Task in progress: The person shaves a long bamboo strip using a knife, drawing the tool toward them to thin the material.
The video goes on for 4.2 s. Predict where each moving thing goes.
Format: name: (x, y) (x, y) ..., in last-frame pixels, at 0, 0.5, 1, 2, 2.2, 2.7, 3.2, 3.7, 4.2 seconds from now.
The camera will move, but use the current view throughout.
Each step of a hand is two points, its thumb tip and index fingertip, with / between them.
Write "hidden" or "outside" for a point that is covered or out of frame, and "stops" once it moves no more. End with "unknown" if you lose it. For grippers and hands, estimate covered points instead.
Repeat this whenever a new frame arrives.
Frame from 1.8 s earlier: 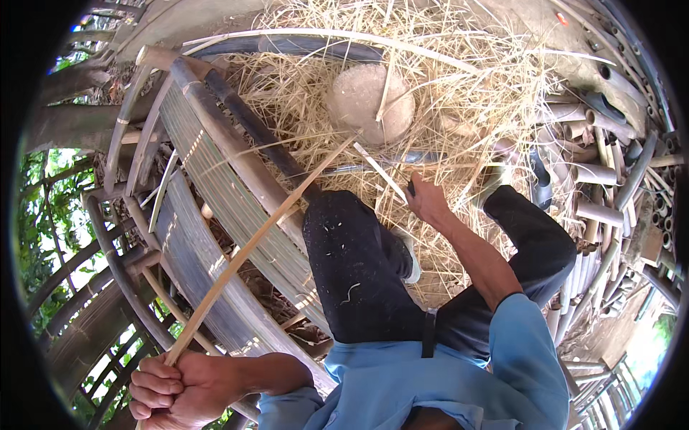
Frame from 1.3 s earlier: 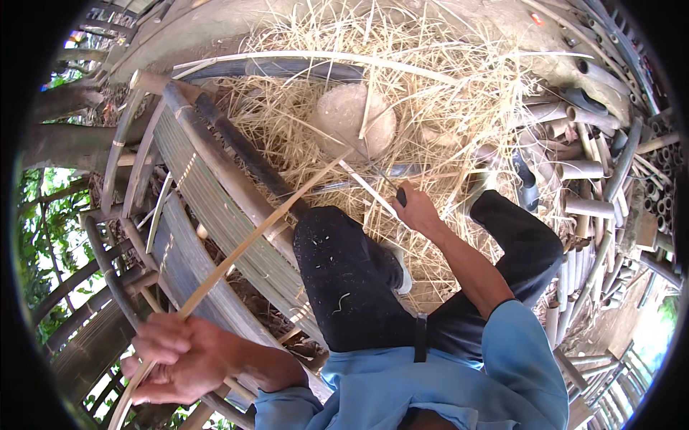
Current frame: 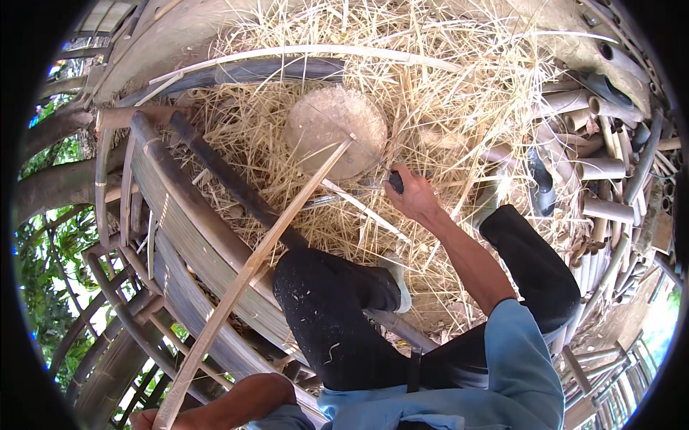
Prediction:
long bamboo strip: (245, 273) (288, 249) (290, 246) (285, 257) (287, 256) (305, 248) (307, 242) outside (71, 291)
machete with black handle: (366, 155) (350, 130) (309, 140) (263, 230) (368, 142) (322, 173) (371, 140) (457, 46) (509, 71)
right hand: (387, 184)/(396, 171) (376, 167)/(389, 154) (369, 173)/(383, 158) (350, 234)/(355, 213) (389, 181)/(400, 174) (378, 191)/(388, 182) (404, 167)/(412, 160) (463, 118)/(478, 120) (503, 226)/(505, 218)

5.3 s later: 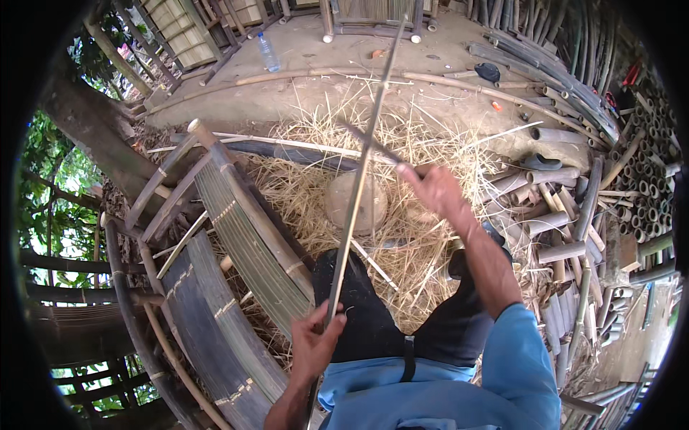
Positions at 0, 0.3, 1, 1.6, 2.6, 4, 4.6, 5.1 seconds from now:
long bamboo strip: (342, 256) (342, 277) (339, 284) (338, 274) (332, 286) (345, 298) (353, 295) (327, 308)
machete with black handle: (382, 149) (392, 155) (385, 176) (338, 300) (345, 260) (399, 173) (401, 182) (406, 186)
left hand: (339, 321)/(337, 310) (334, 338)/(338, 330) (336, 350)/(338, 340) (342, 324)/(340, 314) (336, 317)/(339, 311) (333, 365)/(336, 352) (326, 379)/(331, 369) (280, 387)/(286, 378)
right hand: (398, 174)/(412, 181) (415, 179)/(423, 188) (407, 196)/(421, 202) (360, 304)/(383, 291) (364, 290)/(385, 286) (408, 199)/(426, 214) (404, 212)/(413, 214) (405, 193)/(401, 208)

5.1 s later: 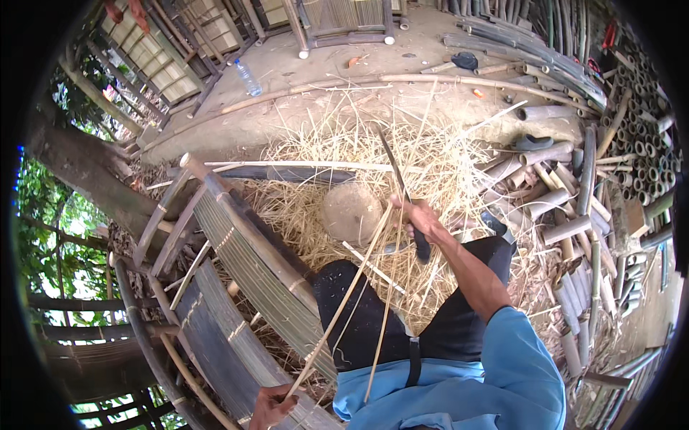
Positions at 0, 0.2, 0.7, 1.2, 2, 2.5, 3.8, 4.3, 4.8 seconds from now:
long bamboo strip: (336, 316) (340, 317) (333, 278) (330, 301) (359, 335) (346, 308) (357, 318) (351, 299) (345, 298)
machete with black handle: (402, 188) (396, 199) (345, 269) (346, 255) (421, 150) (361, 313) (387, 199) (354, 276) (349, 280)
left hand: (298, 396)/(304, 386) (315, 371)/(320, 364) (334, 300)/(338, 295) (335, 328)/(337, 325) (331, 421)/(335, 420) (354, 347)/(351, 334) (347, 383)/(352, 374) (356, 332)/(358, 320) (352, 335)/(356, 326)
right hand: (401, 195)/(400, 210) (379, 215)/(387, 228) (370, 276)/(388, 266) (364, 278)/(386, 272) (442, 172)/(441, 165) (378, 314)/(397, 305) (404, 214)/(425, 227) (372, 298)/(394, 286) (370, 302)/(392, 291)

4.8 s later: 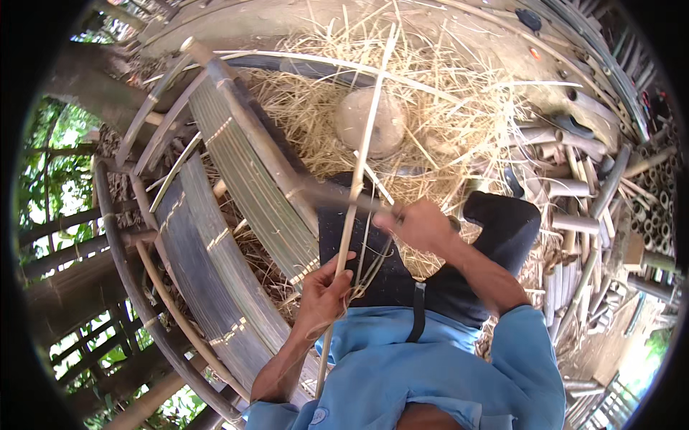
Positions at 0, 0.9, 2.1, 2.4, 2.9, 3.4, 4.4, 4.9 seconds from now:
long bamboo strip: (349, 224) (355, 251) (358, 222) (351, 217) (365, 223) (341, 275) (239, 299) (259, 354)
machete with black handle: (355, 201) (415, 108) (416, 124) (351, 244) (409, 139) (465, 117) (350, 182) (334, 218)
left hand: (350, 271)/(355, 259) (330, 332)/(337, 321) (339, 299)/(344, 290) (350, 260)/(353, 245) (334, 309)/(338, 297) (314, 323)/(314, 293) unknown
right hand: (376, 233)/(400, 224) (438, 134)/(446, 146) (431, 143)/(438, 160) (381, 234)/(401, 230) (429, 156)/(441, 165) (451, 110)/(440, 125) (376, 229)/(376, 199) (381, 266)/(377, 229)

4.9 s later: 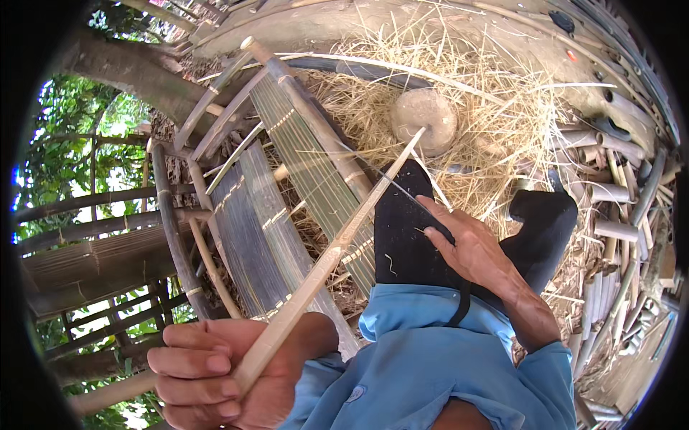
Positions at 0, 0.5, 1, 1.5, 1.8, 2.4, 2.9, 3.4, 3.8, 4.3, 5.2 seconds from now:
long bamboo strip: (332, 256) (416, 279) (406, 286) (374, 247) (366, 177) (373, 157) (369, 158) (368, 154) (376, 150) (368, 154) (355, 158)
machete with black handle: (396, 187) (321, 325) (308, 360) (449, 184) (423, 150) (376, 159) (363, 159) (425, 143) (418, 128) (425, 149) (379, 148)
left hand: outside/(235, 413) outside outside outside/(268, 427) (267, 319)/(303, 241) (252, 267)/(299, 206) (217, 233)/(277, 179) (200, 202)/(270, 159) (237, 161)/(275, 156) (209, 161)/(256, 155) (166, 170)/(222, 167)
right hand: (436, 234)/(434, 198) (429, 339)/(428, 320) (438, 336)/(431, 325) (470, 218)/(474, 201) (453, 192)/(458, 175) (420, 183)/(433, 177) (418, 180)/(426, 169) (445, 163)/(452, 160) (440, 145)/(443, 145) (448, 165)/(452, 157) (418, 162)/(425, 158)

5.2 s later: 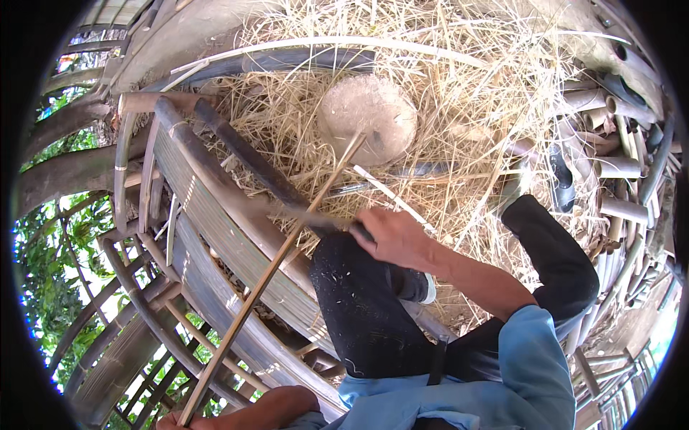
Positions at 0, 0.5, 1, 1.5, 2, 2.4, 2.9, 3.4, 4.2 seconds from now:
long bamboo strip: (267, 275) (270, 273) (277, 277) (277, 279) (274, 282) (282, 279) (276, 280) (281, 276) (287, 265)
machete with black handle: (301, 216) (377, 150) (308, 196) (358, 163) (355, 171) (367, 153) (359, 172) (300, 227) (381, 137)
right hand: (362, 218)/(371, 207) (396, 179)/(403, 172) (368, 217)/(377, 208) (386, 189)/(393, 182) (384, 193)/(396, 188) (391, 182)/(400, 173) (384, 194)/(397, 187) (364, 223)/(376, 213) (409, 175)/(417, 170)

